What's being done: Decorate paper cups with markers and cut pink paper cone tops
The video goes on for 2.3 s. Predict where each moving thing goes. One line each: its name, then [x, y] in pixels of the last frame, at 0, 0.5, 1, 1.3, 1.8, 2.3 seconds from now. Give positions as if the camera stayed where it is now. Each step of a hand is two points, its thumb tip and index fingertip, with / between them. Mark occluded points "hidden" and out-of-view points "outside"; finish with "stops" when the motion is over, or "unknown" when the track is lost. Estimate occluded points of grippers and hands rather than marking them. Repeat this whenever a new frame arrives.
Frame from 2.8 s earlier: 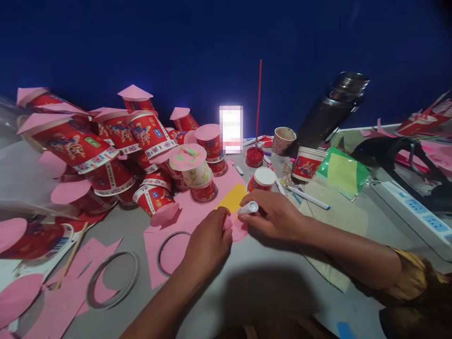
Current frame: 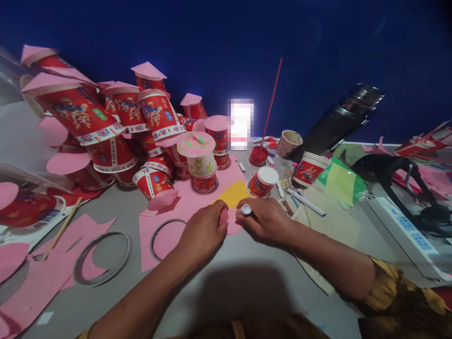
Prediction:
slit pink paper circle: [231, 221] [231, 220] [232, 216] [228, 209] [233, 201] [241, 210]
white glue stick: [244, 211] [241, 208] [249, 203] [254, 193] [254, 214] hidden
left hand: [221, 221]/[228, 218] [222, 222]/[227, 219] [220, 222]/[224, 220] [223, 217]/[223, 218] [239, 207]/[228, 196] [251, 222]/[238, 206]
right hand: [238, 215]/[239, 214] [237, 213]/[238, 212] [242, 208]/[243, 207] [253, 198]/[250, 191] [255, 210]/[256, 210] [257, 206]/[258, 218]

